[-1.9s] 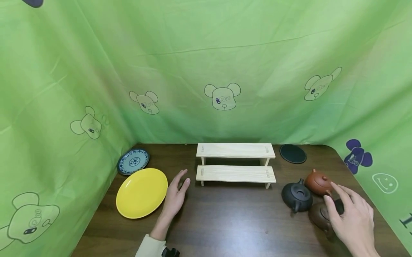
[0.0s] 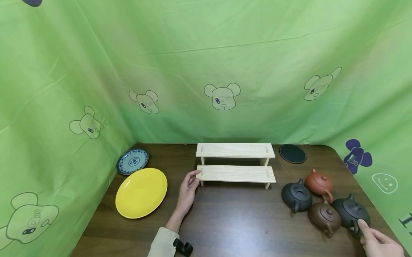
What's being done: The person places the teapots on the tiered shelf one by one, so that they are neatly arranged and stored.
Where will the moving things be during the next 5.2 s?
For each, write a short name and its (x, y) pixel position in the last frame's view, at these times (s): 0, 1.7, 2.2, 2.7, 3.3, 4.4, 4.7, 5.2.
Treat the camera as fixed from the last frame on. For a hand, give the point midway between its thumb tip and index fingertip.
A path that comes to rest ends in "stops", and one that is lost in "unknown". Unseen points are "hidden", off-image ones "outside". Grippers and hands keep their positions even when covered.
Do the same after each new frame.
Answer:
black clay teapot: hidden hidden (361, 210) (356, 201) (349, 191) (293, 175) (281, 172) (264, 168)

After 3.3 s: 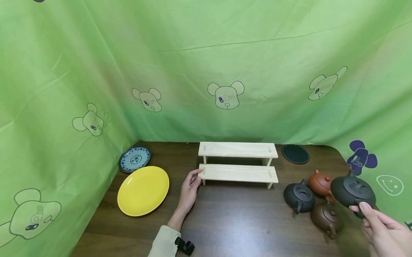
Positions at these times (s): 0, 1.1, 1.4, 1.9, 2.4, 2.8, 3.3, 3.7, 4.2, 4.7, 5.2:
black clay teapot: (353, 192) (297, 176) (284, 172) (267, 168) (251, 165) (241, 158) (234, 152) (228, 151) (222, 148) (219, 145) (218, 144)
right hand: (365, 208) (308, 189) (293, 185) (275, 180) (258, 176) (246, 168) (237, 161) (230, 159) (223, 155) (219, 152) (218, 150)

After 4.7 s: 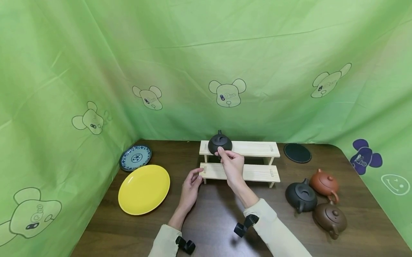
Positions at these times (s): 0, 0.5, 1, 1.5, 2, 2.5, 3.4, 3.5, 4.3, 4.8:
right hand: (220, 151) (219, 149) (219, 149) (222, 150) (226, 152) (232, 157) (249, 166) (252, 166) (286, 169) (301, 173)

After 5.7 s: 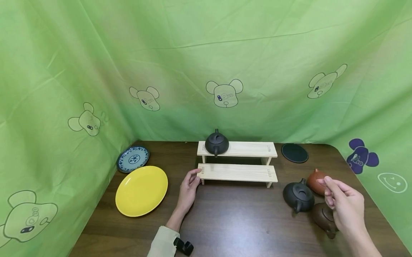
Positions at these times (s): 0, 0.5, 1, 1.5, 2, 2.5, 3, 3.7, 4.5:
red-orange clay teapot: (319, 183) (319, 183) (319, 183) (319, 183) (319, 183) (320, 184) (321, 184) (325, 183) (331, 183)
right hand: (329, 180) (344, 185) (348, 191) (344, 196) (340, 199) (333, 197) (333, 196) (337, 195) (341, 193)

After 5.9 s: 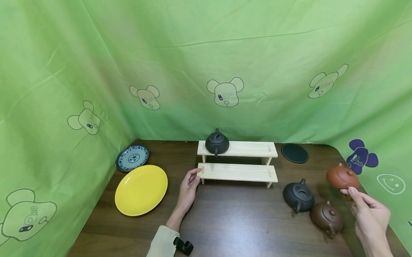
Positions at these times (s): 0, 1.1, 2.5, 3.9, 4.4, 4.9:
red-orange clay teapot: (342, 178) (336, 172) (295, 160) (268, 150) (264, 147) (261, 144)
right hand: (355, 189) (346, 183) (304, 172) (274, 158) (269, 154) (266, 151)

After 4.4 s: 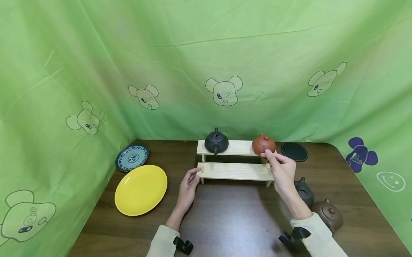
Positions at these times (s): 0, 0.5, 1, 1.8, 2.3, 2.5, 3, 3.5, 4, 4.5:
right hand: (268, 152) (265, 150) (264, 150) (265, 150) (271, 153) (272, 154) (278, 157) (287, 167) (297, 176) (306, 184)

